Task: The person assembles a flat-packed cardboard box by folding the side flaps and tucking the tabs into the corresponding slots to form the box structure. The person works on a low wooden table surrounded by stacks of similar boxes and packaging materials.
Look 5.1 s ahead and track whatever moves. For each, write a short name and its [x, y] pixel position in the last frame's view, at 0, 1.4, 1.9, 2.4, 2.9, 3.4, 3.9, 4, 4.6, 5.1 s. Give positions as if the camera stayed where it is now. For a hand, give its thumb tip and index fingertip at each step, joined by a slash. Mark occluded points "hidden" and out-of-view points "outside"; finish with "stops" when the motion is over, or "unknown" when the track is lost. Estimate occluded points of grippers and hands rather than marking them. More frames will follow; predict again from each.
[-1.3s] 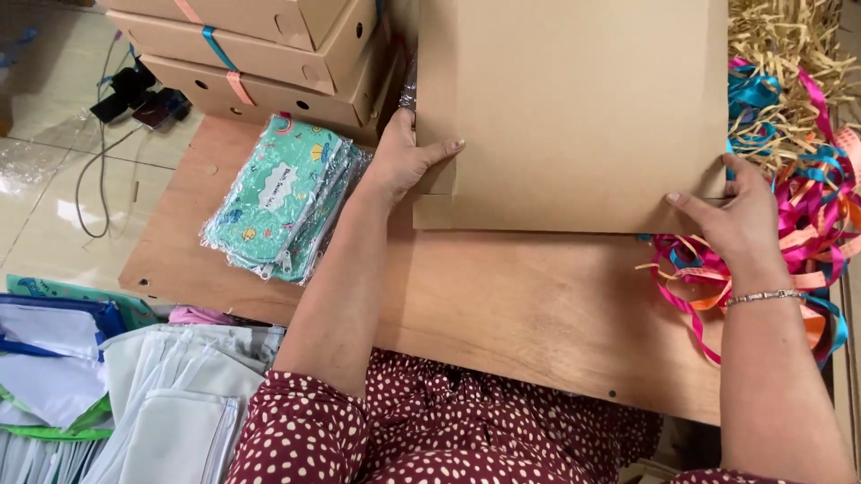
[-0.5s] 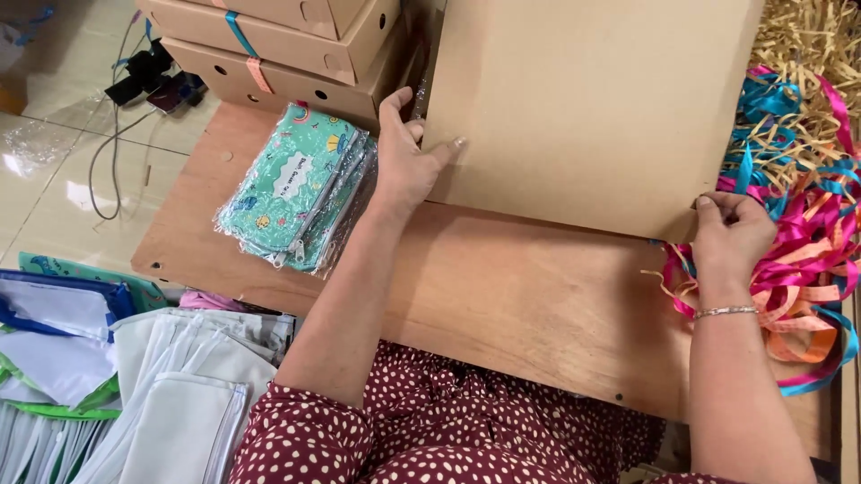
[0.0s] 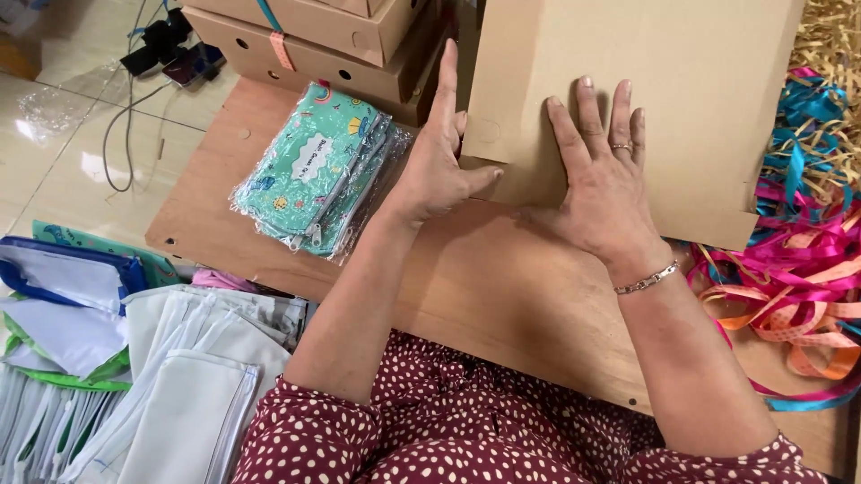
brown folding cardboard box: [630, 108] [609, 101] [598, 90] [600, 97] [591, 103] [596, 113] [586, 123] [582, 125] [581, 128] [579, 132]
left hand: [489, 175]/[448, 45] [488, 177]/[484, 185] [472, 185]/[470, 187] [515, 209]/[511, 210] [516, 214]/[516, 212] [557, 229]/[558, 223] [541, 235]/[543, 232] [540, 237]/[543, 232] [536, 270]/[544, 232] [499, 263]/[481, 215]
right hand: [522, 217]/[552, 99] [501, 189]/[504, 163] [565, 189]/[566, 171] [586, 207]/[585, 189] [651, 214]/[649, 197] [626, 237]/[624, 226] [575, 249]/[575, 250] [577, 253]/[577, 250] [616, 280]/[635, 258] [627, 281]/[646, 263]

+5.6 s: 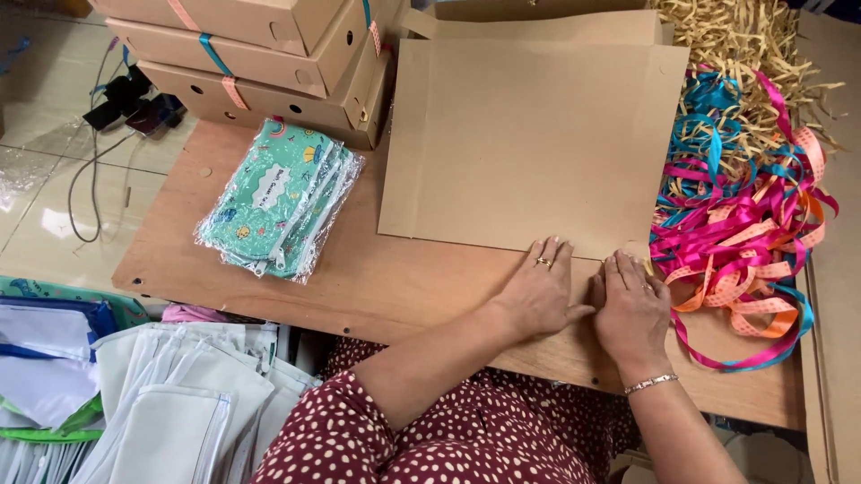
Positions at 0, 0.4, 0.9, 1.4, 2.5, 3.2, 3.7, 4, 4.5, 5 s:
brown folding cardboard box: [533, 138] [532, 143] [530, 144] [521, 142] [520, 148] stops
bunch of pink, teal and orange ribbons: [737, 218] [737, 218] [737, 218] [745, 209] [744, 203] [751, 166] stops
left hand: [591, 310]/[566, 254] [528, 285]/[499, 265] [453, 266]/[429, 238] [437, 251]/[416, 239] [490, 260]/[474, 211] [486, 263]/[487, 225] [482, 247]/[475, 215] [575, 296]/[573, 266] [482, 265]/[478, 242] [429, 208]/[384, 174]
right hand: [597, 277]/[610, 258] [599, 277]/[608, 259] [600, 281]/[604, 263] [677, 250]/[680, 240] [658, 270]/[675, 256] [547, 278]/[583, 244] [570, 274]/[621, 245] [581, 277]/[620, 247] [575, 276]/[620, 246] [601, 239]/[648, 209]

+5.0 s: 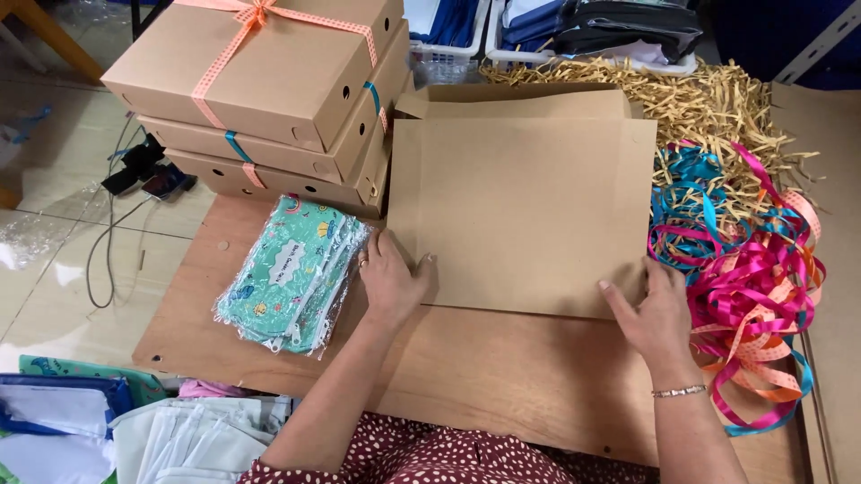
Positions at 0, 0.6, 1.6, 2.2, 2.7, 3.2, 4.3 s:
brown folding cardboard box: [522, 206] [533, 222] [562, 221] [590, 115] [603, 164] [737, 204] [538, 185]
left hand: [433, 262]/[388, 230] [409, 243]/[393, 241] [377, 235]/[385, 272] [442, 284]/[442, 236] [488, 314]/[474, 255] [532, 352]/[530, 290] [480, 265]/[416, 227]
right hand: [602, 291]/[645, 260] [661, 275]/[669, 275] [690, 313]/[707, 306] [669, 184]/[717, 162] [486, 327]/[530, 264] [521, 365]/[607, 294] [623, 314]/[607, 320]

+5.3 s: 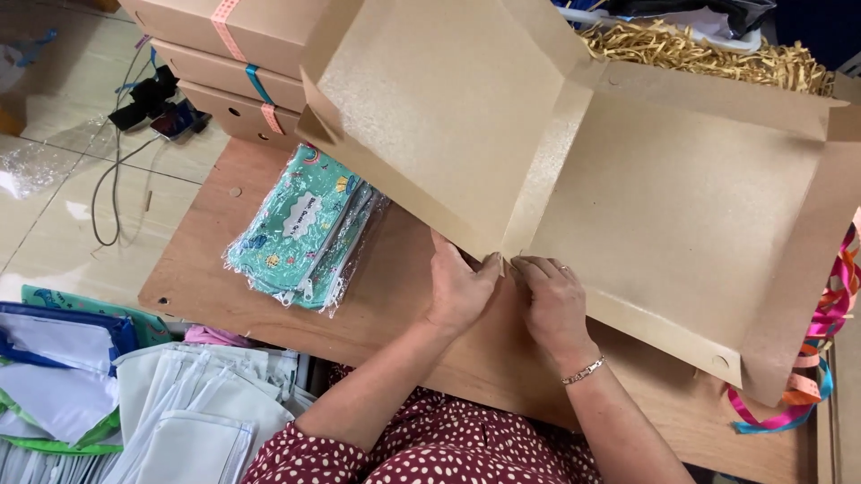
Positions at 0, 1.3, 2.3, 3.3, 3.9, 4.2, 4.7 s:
brown folding cardboard box: [565, 175] [567, 167] [654, 167] [715, 176] [708, 192] [695, 196] [683, 184]
left hand: [496, 261]/[448, 224] [499, 269]/[470, 250] [562, 226]/[578, 194] [608, 256]/[639, 229] [549, 257]/[526, 243] [540, 268]/[524, 257] [522, 253]/[519, 262]
right hand: [513, 270]/[513, 265] [527, 262]/[519, 260] [558, 277]/[546, 270] [557, 311]/[551, 314] [554, 298]/[558, 300] [571, 296]/[581, 294] [580, 245]/[602, 218]

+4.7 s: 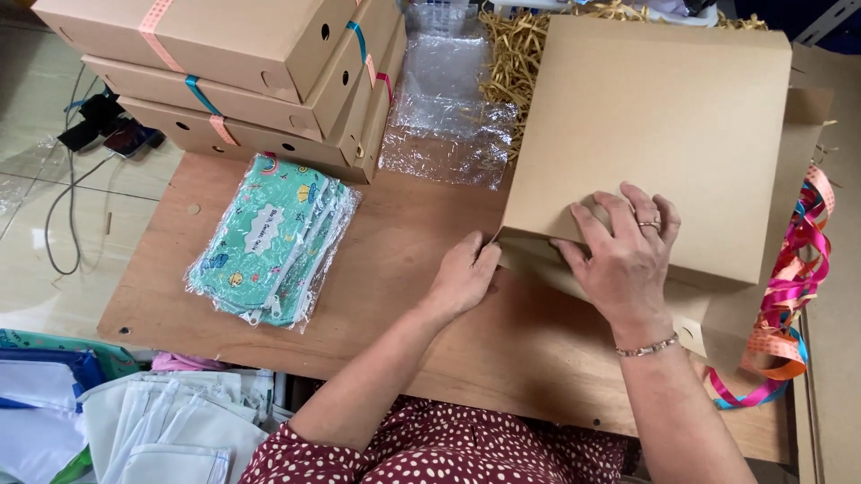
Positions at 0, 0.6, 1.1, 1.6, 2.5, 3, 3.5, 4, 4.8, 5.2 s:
brown folding cardboard box: [652, 164] [645, 162] [644, 165] [648, 156] [665, 154] [660, 154] [657, 155] [664, 154] [676, 151] [674, 187]
left hand: [499, 247]/[498, 257] [500, 248]/[496, 248] [496, 238]/[499, 235] [507, 243]/[503, 228] [548, 220]/[551, 237] [524, 218]/[528, 227] [542, 251]/[515, 224] [539, 254]/[546, 234] [598, 247]/[576, 244] [616, 362]/[602, 353]
right hand: [556, 235]/[575, 206] [540, 226]/[557, 219] [518, 247]/[526, 253] [539, 238]/[545, 242] [584, 231]/[582, 224] [563, 229]/[568, 232] [557, 235]/[557, 235] [553, 239]/[563, 248] [700, 284]/[638, 255] [718, 328]/[700, 282]

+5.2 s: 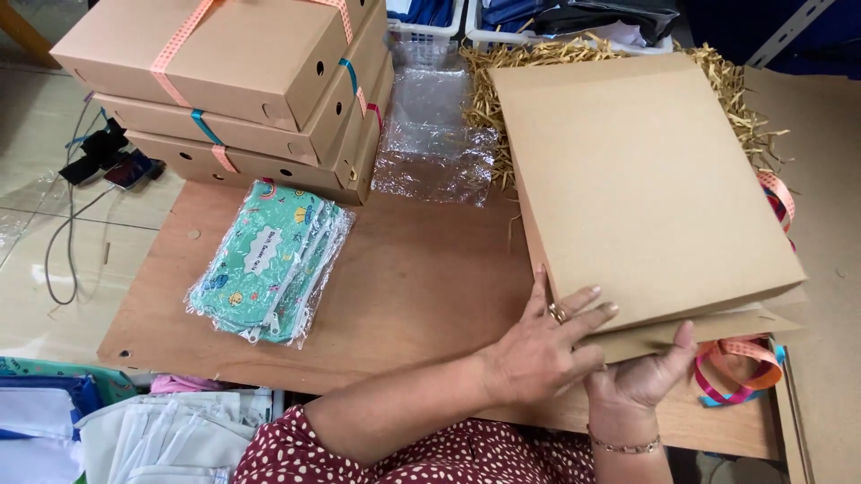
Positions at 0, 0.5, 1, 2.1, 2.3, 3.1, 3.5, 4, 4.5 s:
brown folding cardboard box: [639, 199] [635, 164] [648, 148] [620, 146] [617, 145] [617, 150] [615, 152] [610, 151] [605, 154]
left hand: [596, 364]/[583, 356] [628, 342]/[612, 340] [617, 245]/[602, 252] [557, 257]/[553, 250] [565, 261]/[558, 251] [557, 260]/[558, 267] [549, 271]/[555, 281] [554, 296]/[556, 278] [547, 271]/[563, 270]
right hand: [687, 327]/[670, 286] [723, 289]/[681, 244] [587, 283]/[675, 235] [546, 281]/[557, 282] [553, 277]/[560, 277] [559, 280]/[568, 295] [545, 286]/[548, 306] [539, 316]/[551, 291] [543, 302]/[549, 288]

